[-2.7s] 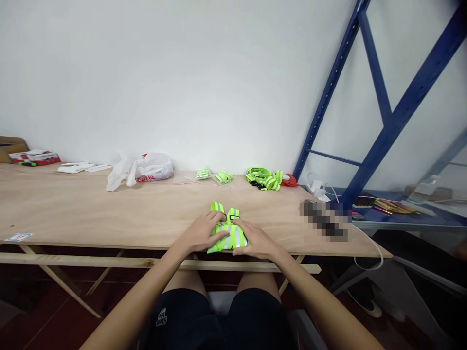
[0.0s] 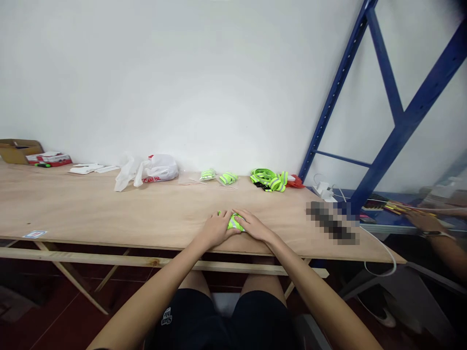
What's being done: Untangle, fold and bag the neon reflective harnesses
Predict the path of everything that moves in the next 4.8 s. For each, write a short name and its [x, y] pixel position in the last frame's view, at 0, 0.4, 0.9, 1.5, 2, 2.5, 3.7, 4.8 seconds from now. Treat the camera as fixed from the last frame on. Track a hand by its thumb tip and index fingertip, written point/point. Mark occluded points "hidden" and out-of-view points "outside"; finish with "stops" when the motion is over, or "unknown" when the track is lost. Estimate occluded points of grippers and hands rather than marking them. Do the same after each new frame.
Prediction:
neon reflective harness: [233, 223] [234, 222] [238, 213] [254, 208] [254, 208] [254, 207] [254, 206] [251, 210]
clear plastic bag: hidden hidden hidden [217, 185] [231, 178] [244, 168] [218, 209] [227, 205]
left hand: [240, 229]/[234, 216] [237, 226]/[234, 219] [240, 217]/[236, 197] [226, 190]/[225, 190] [228, 179]/[227, 173] [235, 166]/[239, 157] [222, 223]/[226, 201] [244, 218]/[247, 193]
right hand: [235, 216]/[230, 211] [232, 233]/[230, 215] [235, 220]/[232, 206] [254, 214]/[253, 201] [254, 213]/[254, 201] [254, 213]/[254, 200] [254, 212]/[255, 199] [252, 218]/[250, 203]

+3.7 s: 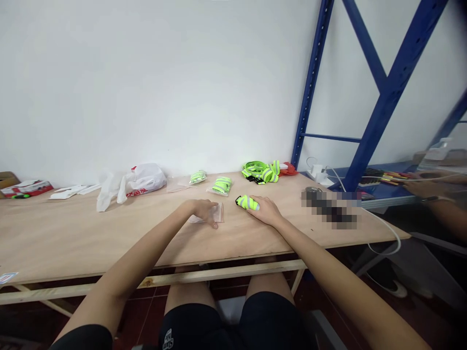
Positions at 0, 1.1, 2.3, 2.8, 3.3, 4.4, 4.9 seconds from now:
neon reflective harness: [247, 203] [243, 209] [250, 199] [251, 206] [253, 208] [246, 214] [245, 212]
clear plastic bag: [209, 213] [217, 208] [240, 202] [248, 213] [252, 217] [246, 215] [245, 213]
left hand: [215, 228]/[218, 203] [236, 219]/[237, 191] [249, 205]/[252, 194] unknown
right hand: [248, 209]/[247, 196] [245, 217]/[241, 202] [250, 203]/[255, 191] [254, 194]/[254, 189] [252, 187]/[251, 188] [251, 193]/[253, 197] [249, 191]/[252, 196]

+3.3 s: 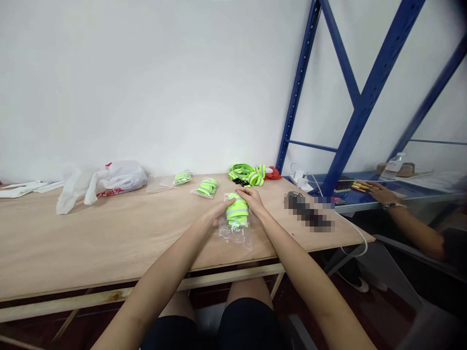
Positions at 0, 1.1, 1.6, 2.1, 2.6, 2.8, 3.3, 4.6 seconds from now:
neon reflective harness: [237, 212] [230, 218] [229, 216] [227, 219] [227, 219] [227, 220] [226, 223] [226, 226]
clear plastic bag: [236, 221] [230, 219] [229, 217] [227, 219] [227, 219] [227, 220] [226, 223] [226, 227]
right hand: [237, 190]/[237, 191] [236, 196]/[238, 201] [234, 194]/[237, 199] [234, 195]/[237, 201] [232, 197]/[234, 201] [231, 198]/[232, 201] [229, 200]/[231, 203] [226, 205]/[228, 207]

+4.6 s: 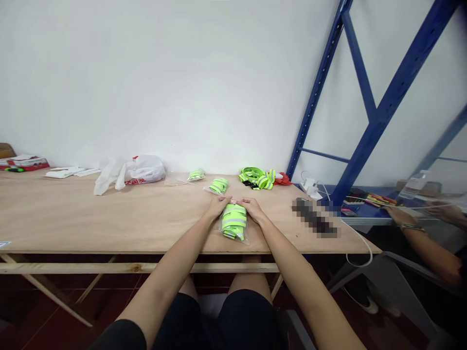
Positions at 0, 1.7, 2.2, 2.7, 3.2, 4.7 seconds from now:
neon reflective harness: [234, 221] [229, 178] stops
clear plastic bag: [234, 222] [229, 179] stops
neon reflective harness: [252, 176] [253, 175] [241, 140] [222, 157] [203, 167] [217, 208]
left hand: [231, 195]/[231, 202] [219, 189]/[223, 190] [236, 178]/[227, 161] [192, 147]/[194, 148] unknown
right hand: [235, 202]/[238, 204] [251, 175]/[250, 173] [252, 84]/[248, 87] [291, 109]/[293, 108] [268, 152]/[272, 152] [263, 190]/[258, 184]

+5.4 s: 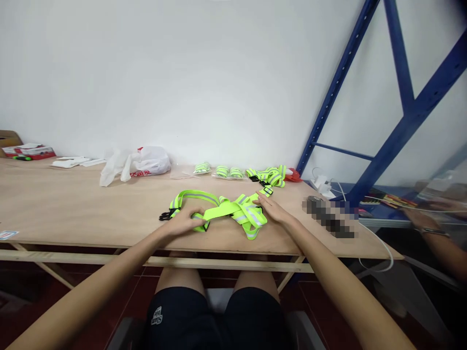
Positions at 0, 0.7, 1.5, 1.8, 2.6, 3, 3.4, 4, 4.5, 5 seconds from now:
neon reflective harness: [223, 209] [215, 204] [211, 200] [204, 200] [216, 197] stops
left hand: [210, 220]/[212, 220] [172, 199]/[175, 193] [230, 203]/[233, 200] [230, 193]/[229, 198] [228, 198]/[224, 206] [232, 202]/[232, 190] [235, 206]/[234, 199] [228, 193]/[223, 194] [224, 201]/[230, 188] [225, 194]/[222, 184]
right hand: [258, 198]/[254, 191] [264, 196]/[265, 189] [251, 205]/[253, 214] [231, 208]/[229, 199] [271, 191]/[272, 190] [264, 193]/[265, 194] [264, 195]/[265, 192] [267, 191]/[271, 191] [274, 189]/[277, 188] [270, 188]/[269, 191]

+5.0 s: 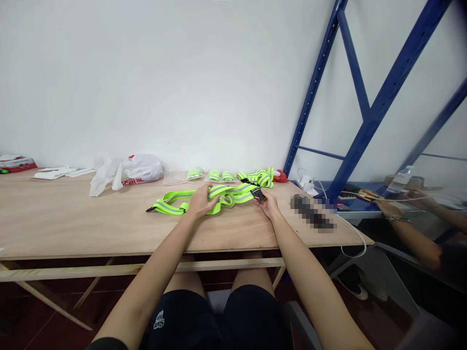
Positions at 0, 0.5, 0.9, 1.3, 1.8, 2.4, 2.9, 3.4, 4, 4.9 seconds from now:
neon reflective harness: [212, 198] [212, 198] [210, 201] [213, 206] [212, 206] [209, 201] [204, 200] stops
left hand: [217, 196]/[214, 187] [210, 195]/[210, 191] [213, 199]/[218, 195] [218, 196]/[222, 192] [217, 197]/[222, 198] [204, 194]/[203, 193] [197, 199]/[195, 194] [206, 201]/[196, 193] [204, 197]/[205, 197] [191, 186]/[194, 191]
right hand: [259, 188]/[258, 191] [257, 188]/[256, 190] [262, 188]/[261, 192] [254, 192]/[254, 198] [243, 202]/[238, 198] [250, 199]/[253, 199] [252, 197]/[258, 200] [250, 200]/[253, 200] [249, 197]/[249, 202] [244, 198]/[240, 199]

